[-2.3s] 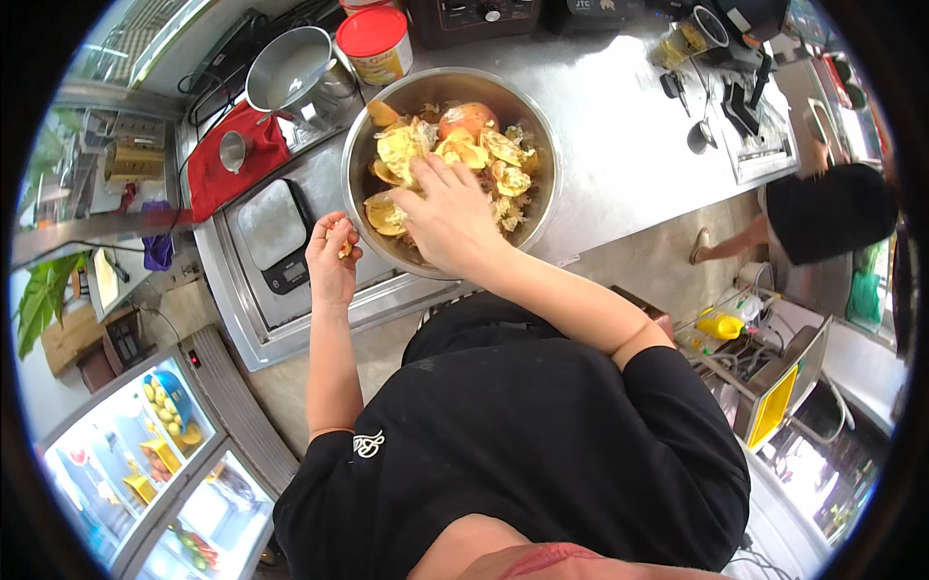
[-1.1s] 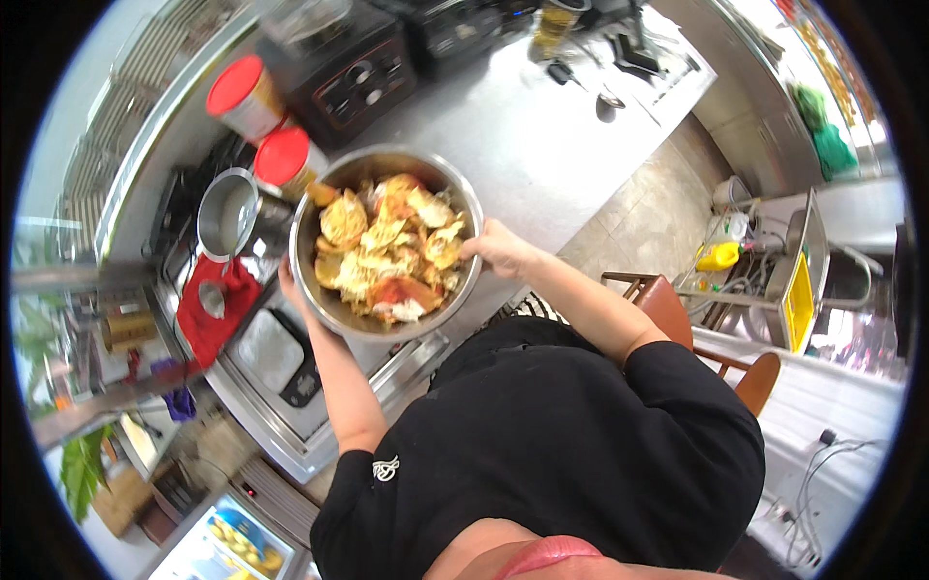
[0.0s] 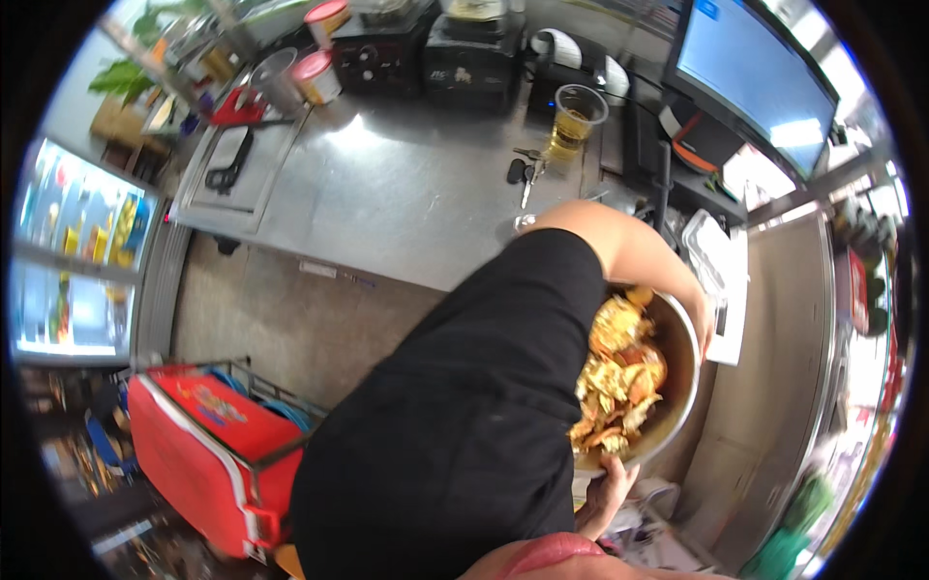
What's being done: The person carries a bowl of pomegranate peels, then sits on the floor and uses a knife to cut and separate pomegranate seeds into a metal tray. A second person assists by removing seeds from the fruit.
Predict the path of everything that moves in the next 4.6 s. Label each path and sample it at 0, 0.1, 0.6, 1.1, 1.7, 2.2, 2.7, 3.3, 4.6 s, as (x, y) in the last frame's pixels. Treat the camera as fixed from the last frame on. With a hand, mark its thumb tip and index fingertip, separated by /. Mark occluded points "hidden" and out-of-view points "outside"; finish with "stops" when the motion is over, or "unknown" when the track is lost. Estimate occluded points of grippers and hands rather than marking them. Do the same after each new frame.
steel bowl of pomegranate peels: (617, 380) (635, 375) (610, 347) (335, 413) (194, 394) (121, 333) (100, 282) (105, 235) (278, 351)
black-handled knife: hidden hidden hidden hidden hidden (110, 147) (133, 126) (57, 221) (595, 326)
small piece of pomegranate: hidden hidden hidden (290, 313) (164, 362) (110, 313) (100, 262) (117, 190) (354, 400)
right hand: (602, 461)/(622, 439) (630, 456)/(647, 433) (664, 406)/(666, 367) (403, 382)/(376, 349) (168, 303)/(178, 285) (134, 194)/(141, 178) (156, 127)/(158, 117) (90, 242)/(88, 234) (264, 445)/(267, 445)

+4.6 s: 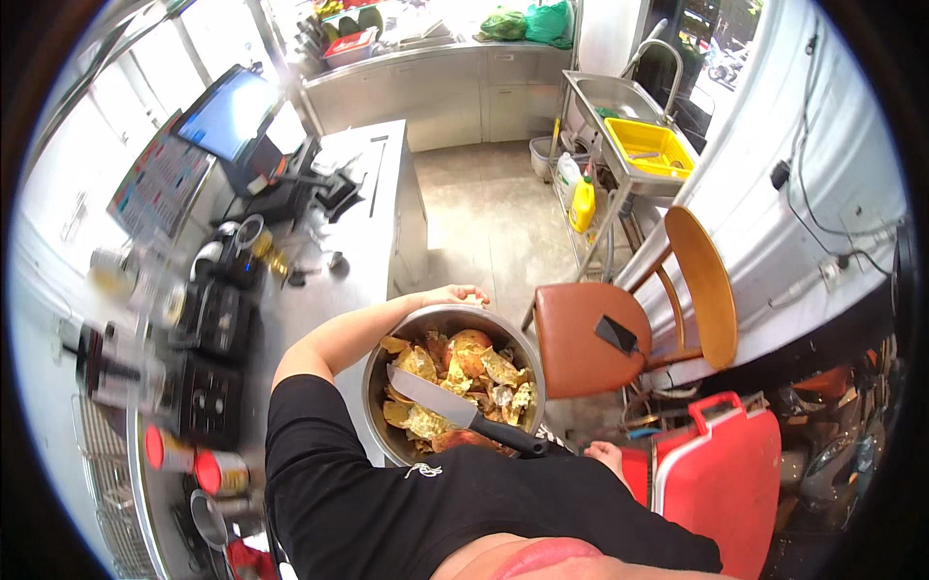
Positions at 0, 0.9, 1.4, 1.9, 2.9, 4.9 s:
steel bowl of pomegranate peels: (453, 389) (431, 96) (394, 67) (358, 62) (346, 76) (340, 69)
small piece of pomegranate: (472, 297) (434, 70) (364, 66) hidden hidden hidden
left hand: (476, 308)/(487, 301) (437, 72)/(443, 71) (365, 60)/(365, 62) (341, 67)/(340, 80) (333, 80)/(334, 87) (331, 76)/(332, 83)
right hand: (588, 444)/(587, 443) (475, 79)/(472, 86) (422, 58)/(421, 63) (385, 53)/(383, 58) outside outside

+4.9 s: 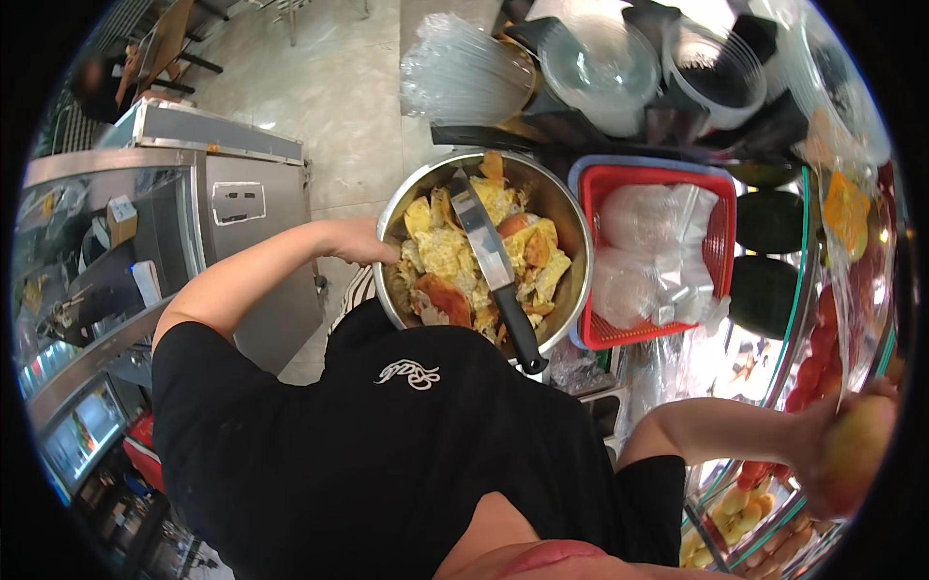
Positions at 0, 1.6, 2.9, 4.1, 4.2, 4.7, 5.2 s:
steel bowl of pomegranate peels: (483, 258) (489, 254) (450, 212) (453, 249) (451, 251) (471, 250) (487, 254)
yellow pomegranate: (856, 449) (513, 196) stops
pink and yellow pomegranate: hidden (851, 474) (431, 242) stops
left hand: (395, 260)/(390, 256) (398, 254)/(394, 249) (361, 237)/(362, 232) (369, 275)/(373, 265) (370, 276)/(374, 265) (384, 282)/(397, 263) (392, 283)/(404, 263)

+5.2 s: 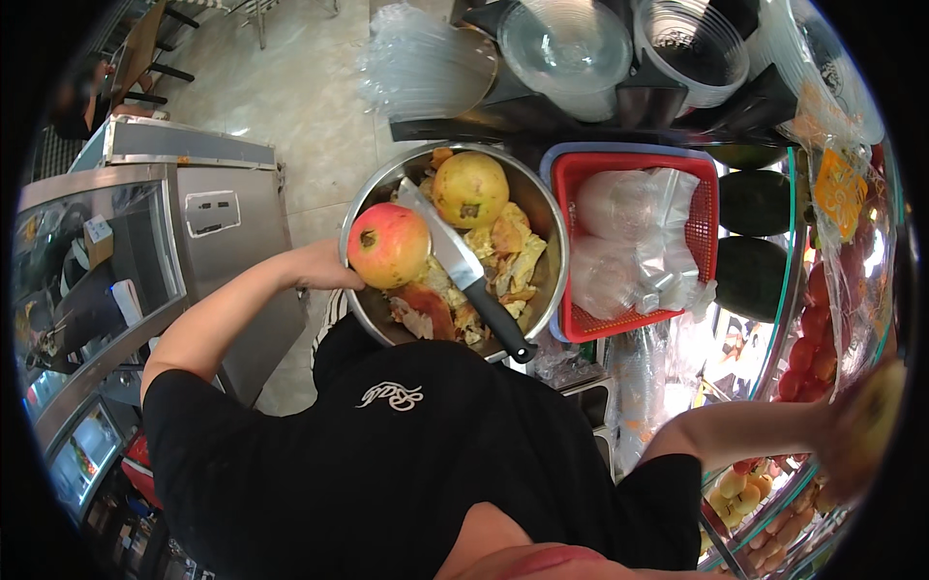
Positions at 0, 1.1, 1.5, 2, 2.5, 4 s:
steel bowl of pomegranate peels: (454, 251) (438, 250) (443, 252) (444, 249) (456, 245) (288, 198)
left hand: (360, 286)/(371, 265) (353, 283)/(363, 264) (360, 290)/(369, 266) (357, 285)/(368, 264) (363, 272)/(370, 256) (242, 260)/(255, 240)

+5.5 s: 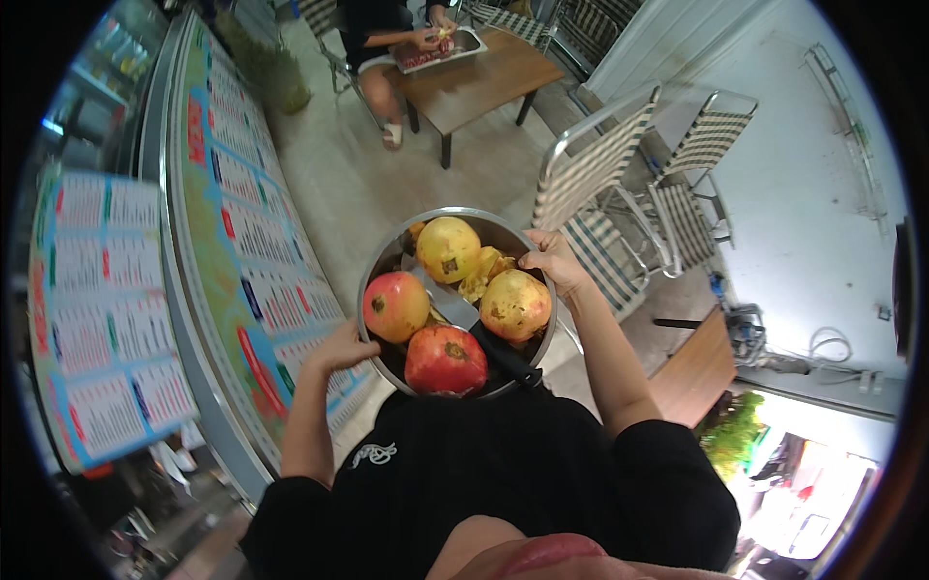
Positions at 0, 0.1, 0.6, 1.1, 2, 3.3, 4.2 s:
steel bowl of pomegranate peels: (457, 304) (435, 258) (384, 117) (450, 89) (479, 81) stops
checkered folding chair: (595, 217) (595, 217) (595, 217) (595, 217) (595, 217) (558, 240) (477, 386)
left hand: (377, 351)/(377, 327) (359, 323)/(358, 311) (322, 161)/(323, 169) (401, 113)/(403, 122) (430, 115)/(414, 125) (425, 95)/(419, 106) (390, 117)/(388, 124)
right hand: (523, 265)/(506, 244) (494, 221)/(477, 205) (434, 100)/(426, 97) (490, 101)/(488, 95) (509, 98)/(510, 101) (571, 193)/(595, 184) (382, 381)/(402, 390)

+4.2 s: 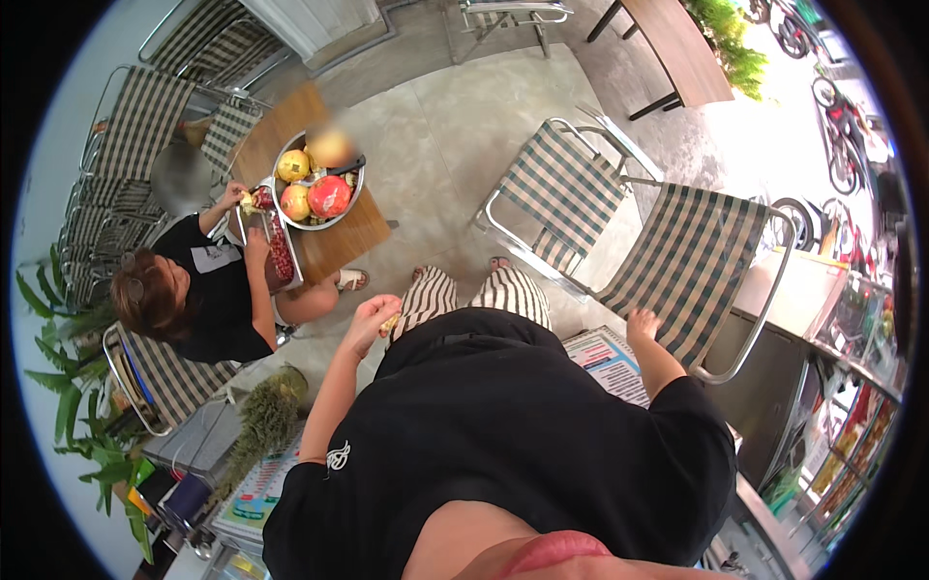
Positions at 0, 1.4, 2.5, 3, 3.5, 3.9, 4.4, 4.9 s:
checkered folding chair: (631, 239) (436, 211) (514, 242) (492, 259) (456, 242) (427, 242) (424, 232) (424, 232)
small piece of pomegranate: (389, 325) hidden (406, 287) (391, 266) (377, 261) (366, 257) (351, 247) (342, 227)
left hand: (396, 302)/(400, 303) (374, 295)/(378, 301) (401, 274)/(411, 276) (387, 255)/(396, 257) (379, 255)/(385, 256) (356, 248)/(360, 246) (338, 242)/(337, 238) (344, 215)/(339, 209)
right hand: (630, 332)/(639, 315) (503, 136)/(514, 138) (506, 223)/(494, 215) (491, 238)/(489, 233) (450, 226)/(448, 223) (440, 225)/(438, 225) (361, 199)/(360, 206) (362, 186)/(354, 194)

